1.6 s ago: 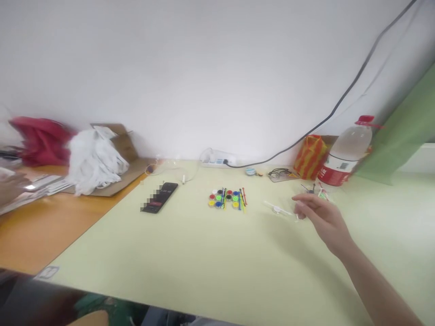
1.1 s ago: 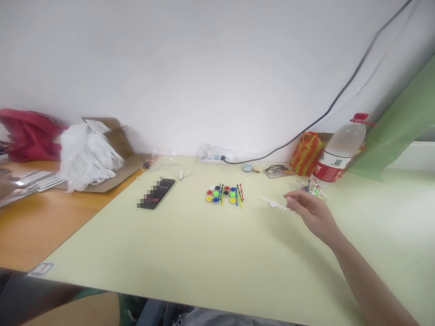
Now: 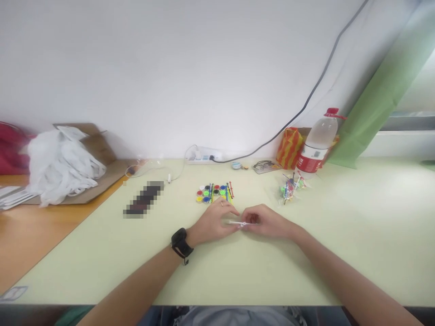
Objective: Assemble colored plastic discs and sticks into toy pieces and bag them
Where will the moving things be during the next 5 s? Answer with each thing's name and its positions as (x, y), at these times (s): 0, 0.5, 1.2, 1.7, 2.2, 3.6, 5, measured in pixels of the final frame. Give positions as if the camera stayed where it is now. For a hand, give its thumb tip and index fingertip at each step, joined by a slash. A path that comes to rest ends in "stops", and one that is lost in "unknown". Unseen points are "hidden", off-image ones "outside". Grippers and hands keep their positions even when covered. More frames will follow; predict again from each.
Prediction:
white disc-and-stick toy: (243, 225) (244, 221) (256, 205) (264, 194) stops
yellow plastic disc: (222, 200) (222, 200) (222, 202) (222, 203) (232, 212) (234, 219) (234, 209)
yellow plastic stick: (228, 196) (228, 196) (228, 196) (228, 196) (233, 201) hidden (243, 211)
left hand: (241, 227)/(242, 220) (239, 226)/(239, 222) (223, 206)/(227, 203) (223, 205)/(225, 203) (234, 216)/(235, 213) (239, 226)/(236, 220) (238, 214)/(237, 209)
right hand: (244, 230)/(244, 229) (251, 221)/(253, 224) (253, 205)/(251, 202) (234, 222)/(227, 210) (236, 222)/(230, 211) (245, 215)/(240, 208) (247, 215)/(242, 217)

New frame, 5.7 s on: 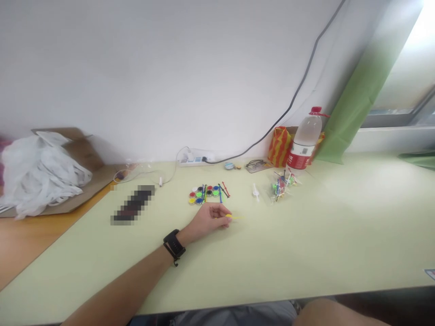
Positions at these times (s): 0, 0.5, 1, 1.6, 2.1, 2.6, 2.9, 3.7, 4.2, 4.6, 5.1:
yellow plastic disc: (228, 216) (228, 211) (220, 209) (229, 215) (231, 211) (230, 210) (232, 209) (233, 212) (232, 210) stops
left hand: (233, 221)/(230, 219) (232, 214)/(228, 213) (232, 214)/(229, 213) (231, 211)/(227, 213) (232, 215)/(229, 210) (230, 215)/(226, 209) (231, 215)/(229, 209) (233, 216)/(232, 211) (232, 213)/(230, 210) (230, 210)/(231, 206) (229, 209)/(230, 204)

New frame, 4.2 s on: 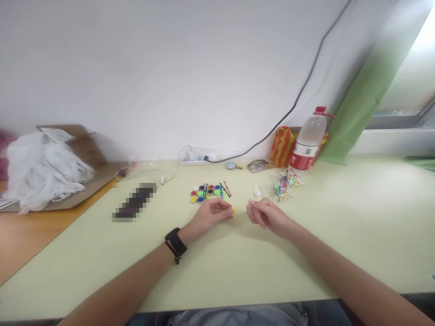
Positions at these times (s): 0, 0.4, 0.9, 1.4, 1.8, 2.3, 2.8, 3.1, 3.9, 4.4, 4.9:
yellow plastic disc: (234, 209) (233, 208) (233, 206) (233, 208) (235, 211) (239, 210) (240, 209) (238, 211) (252, 196) stops
yellow plastic stick: (235, 212) (233, 211) (231, 211) (233, 209) (235, 211) (238, 210) (241, 210) (239, 211) (254, 196) stops
left hand: (234, 212)/(231, 210) (231, 209)/(232, 205) (230, 208)/(232, 203) (231, 208)/(232, 204) (236, 216)/(231, 214) (233, 219)/(239, 212) (226, 212)/(231, 203) (220, 207)/(225, 198) (225, 212)/(230, 206) stops
right hand: (248, 202)/(258, 226) (242, 207)/(237, 200) (241, 211)/(238, 202) (250, 205)/(247, 198) (249, 207)/(247, 200) (243, 212)/(239, 206) (247, 211)/(238, 210) (246, 215)/(235, 213) (238, 218)/(230, 209) (234, 220)/(230, 218) (235, 221)/(227, 219)

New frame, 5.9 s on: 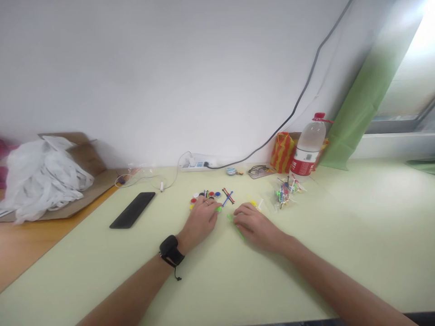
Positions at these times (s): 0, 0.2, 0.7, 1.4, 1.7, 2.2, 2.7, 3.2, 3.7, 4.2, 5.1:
green plastic disc: (220, 209) (219, 207) (225, 213) (233, 217) (234, 219) (232, 219) (232, 220) (233, 222) (233, 219) (232, 218) (232, 212)
green plastic stick: (239, 230) (239, 231) (235, 213) (227, 219) (227, 222) (229, 220) (230, 221) (231, 224) (228, 220) (228, 221) (234, 218)
left hand: (217, 211)/(224, 208) (219, 210)/(224, 206) (230, 217)/(229, 212) (237, 221)/(242, 215) (237, 223)/(242, 217) (236, 226)/(238, 219) (237, 226)/(236, 222) (238, 227)/(237, 223) (235, 222)/(233, 220) (228, 211)/(236, 213) (230, 215)/(230, 208)
right hand: (240, 225)/(235, 230) (242, 225)/(239, 229) (243, 214)/(246, 217) (238, 220)/(234, 217) (238, 220)/(236, 218) (239, 222)/(238, 220) (239, 223)/(239, 223) (243, 227)/(244, 229) (242, 226)/(243, 228) (241, 215)/(239, 217) (250, 201)/(259, 224)

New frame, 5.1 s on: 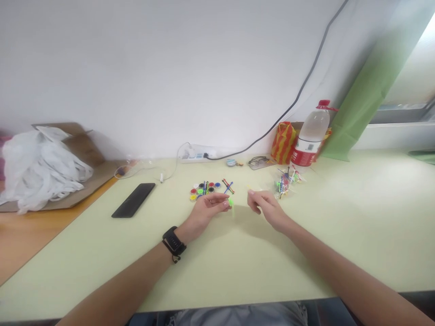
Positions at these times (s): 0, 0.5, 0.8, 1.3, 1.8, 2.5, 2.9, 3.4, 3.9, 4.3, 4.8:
white disc-and-stick toy: hidden hidden hidden hidden (256, 199) (239, 220) (249, 220) (249, 220) (247, 214) (248, 214) (242, 212)
yellow plastic disc: (253, 193) (253, 193) (253, 193) (253, 193) (252, 193) (240, 224) (240, 224) (240, 224) (241, 213) (242, 215) (239, 212)
yellow plastic stick: hidden hidden hidden hidden hidden (238, 225) (238, 226) (238, 226) (242, 212) stops
green plastic disc: (231, 201) (233, 203) (230, 200) (228, 196) (223, 192) (223, 192) (228, 199) (231, 207) (235, 211) stops
green plastic stick: (232, 207) (233, 205) (230, 201) (228, 197) (222, 193) (221, 192) (227, 199) (229, 206) (232, 211) stops
left hand: (229, 204)/(228, 198) (231, 205)/(233, 200) (228, 202)/(228, 196) (226, 198)/(226, 193) (219, 191)/(221, 191) (219, 193)/(219, 190) (228, 202)/(222, 202) (234, 212)/(228, 208) (234, 217)/(238, 206) (235, 217)/(241, 210) (235, 214)/(240, 211)
right hand: (248, 190)/(257, 212) (238, 206)/(235, 199) (239, 205)/(241, 180) (264, 175)/(261, 202) (255, 195)/(253, 190) (242, 219)/(241, 219) (246, 200)/(248, 206) (241, 212)/(243, 210) (241, 217)/(239, 212) (247, 223)/(240, 211) (244, 216)/(239, 210)

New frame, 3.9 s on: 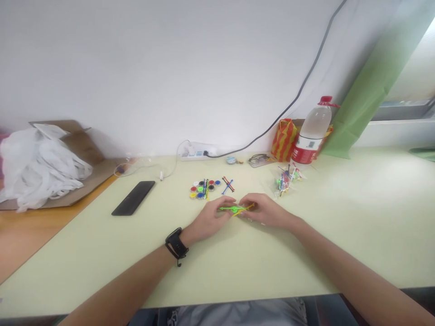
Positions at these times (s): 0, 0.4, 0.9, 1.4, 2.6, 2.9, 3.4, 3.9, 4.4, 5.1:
white disc-and-stick toy: (247, 212) (248, 212) (243, 210) hidden (267, 195) stops
yellow plastic disc: (241, 211) (243, 213) (240, 210) hidden (261, 192) stops
yellow plastic stick: (243, 210) (244, 209) (242, 209) hidden (262, 190) stops
green plastic disc: (235, 209) (236, 210) (236, 208) (238, 202) (254, 187) stops
green plastic stick: (232, 209) (233, 210) (234, 208) (239, 203) (257, 188) stops
black plastic stick: (228, 185) (228, 185) (228, 185) (228, 185) (228, 185) (228, 185) (228, 185) (230, 190) (232, 193) (233, 198)
left hand: (235, 215)/(239, 204) (235, 215)/(241, 208) (235, 212)/(240, 209) (227, 205)/(229, 195) (225, 205)/(229, 199) (226, 205)/(230, 201) (229, 208)/(232, 210) (232, 213)/(239, 209) (232, 215)/(239, 212) (232, 215)/(237, 204)
right hand: (241, 215)/(239, 210) (248, 221)/(240, 208) (244, 214)/(239, 208) (247, 205)/(244, 205) (236, 212)/(228, 201) (235, 213)/(229, 200) (236, 213)/(228, 201) (239, 209)/(235, 203) stops

